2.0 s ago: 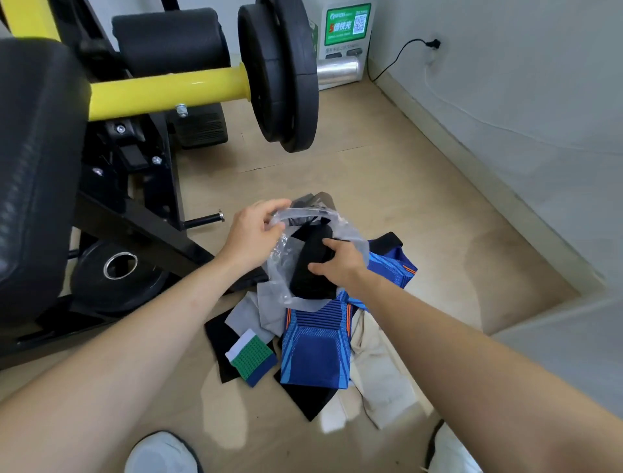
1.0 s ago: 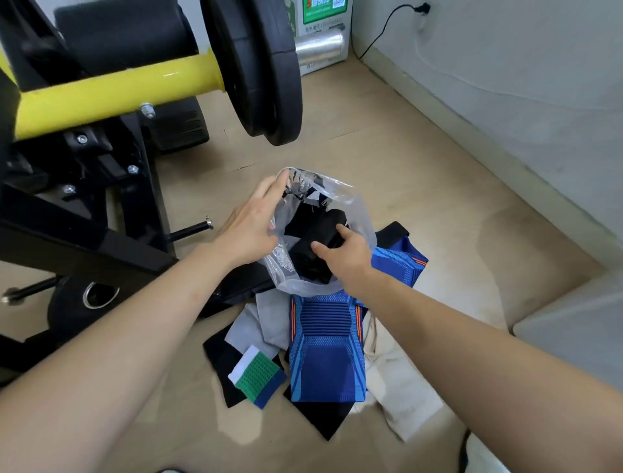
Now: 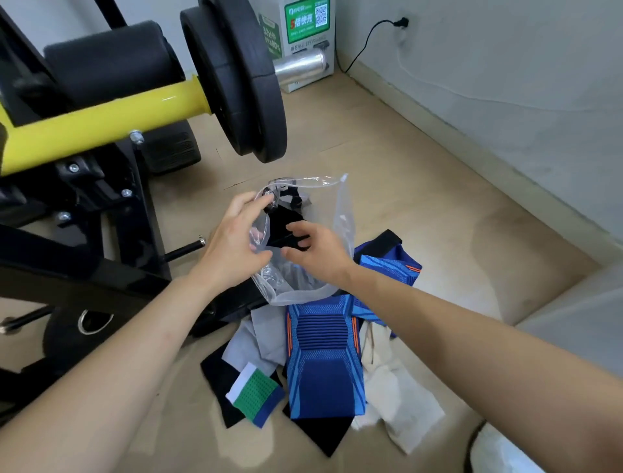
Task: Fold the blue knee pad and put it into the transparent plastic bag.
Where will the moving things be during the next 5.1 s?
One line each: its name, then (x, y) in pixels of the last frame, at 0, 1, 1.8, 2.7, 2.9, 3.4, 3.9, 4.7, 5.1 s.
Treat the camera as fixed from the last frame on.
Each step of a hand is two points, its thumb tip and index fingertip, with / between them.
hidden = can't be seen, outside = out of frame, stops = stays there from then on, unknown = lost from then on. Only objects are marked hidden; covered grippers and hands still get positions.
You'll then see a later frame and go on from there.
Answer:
transparent plastic bag: (307, 234) (295, 248) stops
blue knee pad with black strap: (324, 351) (325, 342) (315, 378) (317, 358) stops
blue knee pad with black strap: (387, 268) (387, 268) (376, 281) (325, 358) (307, 374) (316, 404) (323, 393) (323, 427) (322, 433)
left hand: (268, 252)/(272, 194) (317, 377)/(288, 351) (290, 416)/(278, 413) (294, 313)/(292, 313) (262, 330)/(260, 331) (287, 428)/(281, 421) (322, 395)/(308, 354) (323, 377)/(318, 363) (318, 361)/(327, 353)
right hand: (284, 249)/(289, 225) (371, 377)/(365, 357) (387, 275)/(399, 273) (375, 395)/(377, 377) (359, 391)/(370, 390) (393, 374)/(391, 367) (376, 397)/(387, 392) (368, 386)/(366, 372) (349, 375)/(344, 369)

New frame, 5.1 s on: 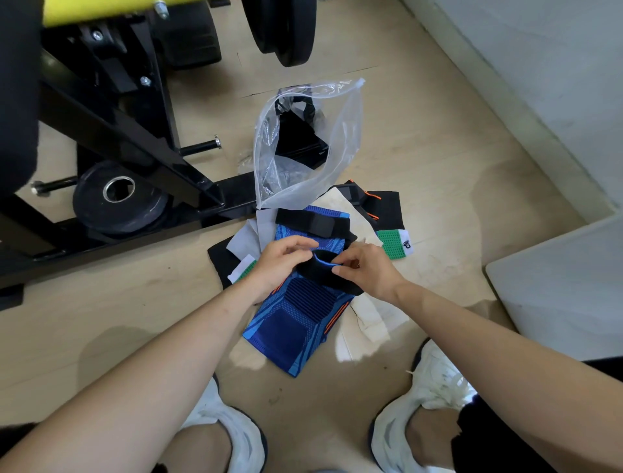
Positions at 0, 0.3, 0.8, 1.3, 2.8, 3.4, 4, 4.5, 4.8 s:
blue knee pad with black strap: (313, 227) (313, 227) (313, 227) (313, 227) (303, 274) (310, 256) (298, 276) (326, 270) (330, 268)
blue knee pad with black strap: (305, 305) (305, 306) (308, 302) (306, 297) (310, 285) (311, 250) (299, 272) (329, 267) (331, 266)
left hand: (311, 251)/(319, 247) (304, 254)/(314, 249) (322, 270)/(316, 246) (301, 250)/(305, 246) (294, 281)/(301, 259) (253, 243)/(252, 236) (255, 278)/(244, 261) (325, 258)/(311, 247) (341, 268)/(336, 252)
right hand: (335, 268)/(332, 263) (341, 260)/(336, 257) (339, 252)/(334, 253) (351, 277)/(348, 265) (327, 249)/(313, 232) (345, 217)/(356, 213) (350, 272)/(357, 252) (358, 274)/(359, 251) (361, 260)/(359, 251)

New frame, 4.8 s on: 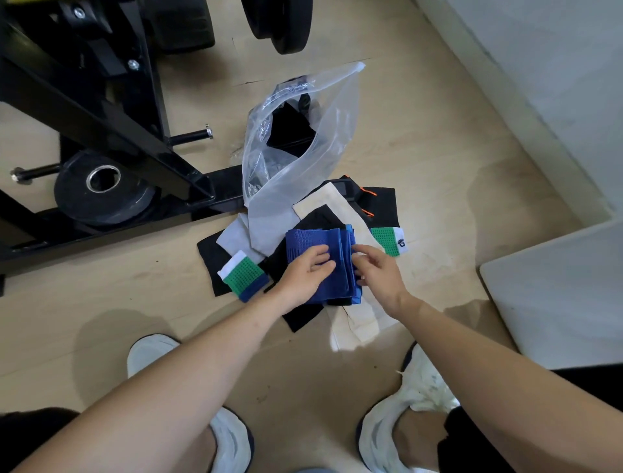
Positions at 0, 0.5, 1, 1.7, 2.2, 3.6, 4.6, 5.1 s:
transparent plastic bag: (300, 135) (300, 135) (300, 135) (300, 135) (300, 135) (294, 121) (307, 118) (292, 113)
blue knee pad with black strap: (320, 267) (320, 267) (317, 256) (323, 265) (326, 269) (316, 153) (298, 126) (280, 118)
blue knee pad with black strap: (323, 263) (323, 264) (320, 255) (325, 263) (329, 267) (315, 158) (296, 130) (282, 121)
left hand: (333, 266)/(328, 249) (303, 270)/(288, 262) (299, 257)/(288, 248) (315, 298)/(319, 257) (325, 285)/(303, 262) (261, 159)/(257, 104) (276, 142)/(264, 46) (256, 139)/(239, 46)
right hand: (354, 258)/(352, 248) (342, 279)/(341, 257) (343, 279)/(340, 252) (341, 253)/(349, 224) (340, 272)/(338, 245) (324, 148)/(315, 121) (296, 122)/(313, 118) (269, 130)/(291, 116)

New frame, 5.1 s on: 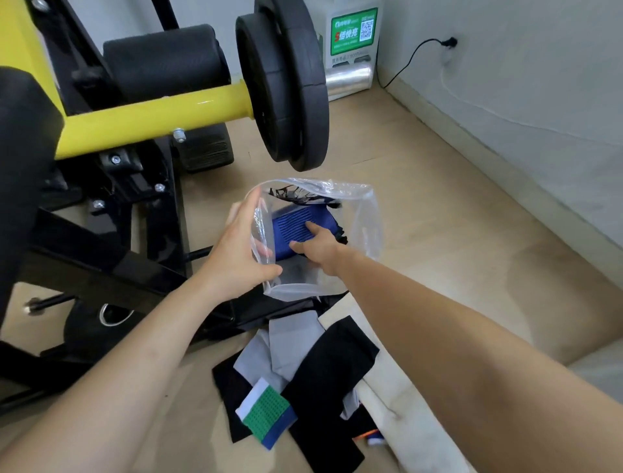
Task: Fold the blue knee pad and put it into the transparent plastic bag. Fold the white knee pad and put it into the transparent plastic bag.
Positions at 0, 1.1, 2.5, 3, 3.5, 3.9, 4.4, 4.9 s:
transparent plastic bag: (317, 237) (321, 253) stops
white knee pad: (380, 361) (385, 353) (403, 381) (318, 397) (305, 393) (304, 397) (318, 410) (300, 435)
white knee pad: (423, 434) (423, 434) (423, 434) (423, 434) (423, 434) (423, 434) (410, 435) (404, 442)
long black knee sleeve: (331, 366) (345, 357) (297, 365) stops
left hand: (282, 267)/(264, 184) (343, 378)/(323, 339) (370, 334)/(370, 332) (256, 366)/(259, 364) (241, 380)/(251, 375) (240, 406)/(244, 398) (303, 398)/(300, 372) (348, 376)/(344, 386)
right hand: (291, 244)/(310, 226) (399, 379)/(405, 347) (429, 351)/(400, 340) (375, 376)/(396, 376) (375, 350)/(381, 350) (386, 346)/(382, 332) (401, 401)/(406, 374) (414, 400)/(390, 383)

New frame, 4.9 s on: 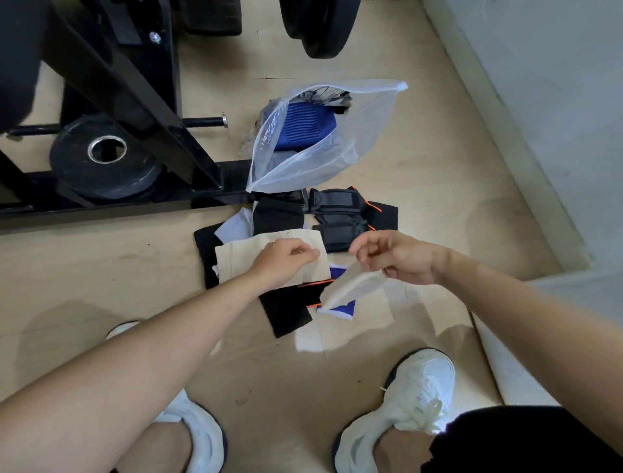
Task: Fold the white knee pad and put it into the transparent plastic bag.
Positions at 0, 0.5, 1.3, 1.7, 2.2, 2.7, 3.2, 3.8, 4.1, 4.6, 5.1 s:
white knee pad: (268, 257) (268, 257) (268, 257) (268, 257) (279, 258) (283, 245) (295, 249) (309, 248) (304, 243) (313, 235) (313, 235)
white knee pad: (354, 284) (354, 267) (336, 271) (286, 272) (279, 263) (283, 248) (298, 250) (309, 250) (305, 245) (314, 238) (314, 238)
left hand: (317, 251)/(311, 259) (321, 241)/(323, 238) (292, 283)/(294, 270) (240, 264)/(230, 264) (239, 267)/(217, 251) (232, 238)/(225, 237) (289, 234)/(284, 236) (288, 244)/(289, 249) (293, 253)/(276, 239) (304, 266)/(305, 223) (315, 256)/(316, 215)
right hand: (367, 272)/(352, 255) (372, 267)/(371, 246) (384, 203)/(389, 209) (336, 265)/(339, 253) (313, 262)/(321, 246) (323, 241)/(326, 242) (299, 247)/(297, 236) (320, 244)/(315, 236) (315, 248)/(321, 242) (314, 234)/(324, 215) (318, 237)/(323, 207)

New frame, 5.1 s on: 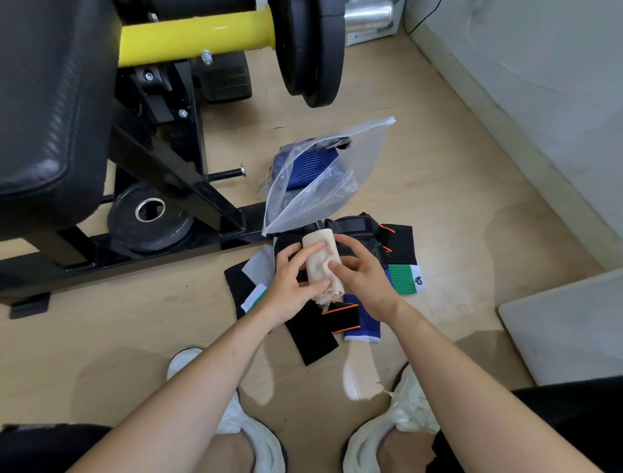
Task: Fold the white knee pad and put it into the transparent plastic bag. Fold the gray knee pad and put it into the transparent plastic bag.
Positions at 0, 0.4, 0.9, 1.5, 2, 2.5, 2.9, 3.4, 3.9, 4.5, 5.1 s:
white knee pad: (322, 263) (323, 259) (318, 175) (336, 193) (317, 183) (315, 180) (325, 178) (327, 186) stops
white knee pad: (324, 265) (328, 261) (323, 180) (339, 197) (318, 185) (317, 182) (327, 180) (327, 187) stops
long black knee sleeve: (290, 244) (290, 244) (290, 244) (290, 244) (290, 244) (290, 244) (290, 244) (290, 244) (298, 267) (314, 280) (362, 273)
left hand: (330, 282)/(326, 244) (334, 268)/(328, 234) (285, 181)/(289, 145) (294, 176)/(285, 104) (292, 178)/(288, 106) (294, 191)/(283, 119) (299, 195)/(291, 126) (300, 223)/(298, 208) (304, 311)/(288, 272) (325, 303)/(326, 282) (297, 272)/(295, 255)
right hand: (331, 264)/(332, 236) (335, 267)/(321, 236) (323, 179)/(323, 161) (337, 210)/(341, 188) (310, 200)/(324, 187) (293, 204)/(302, 184) (307, 194)/(315, 187) (378, 243)/(378, 243) (338, 318)/(335, 293) (326, 284)/(328, 273) (371, 285)/(377, 253)

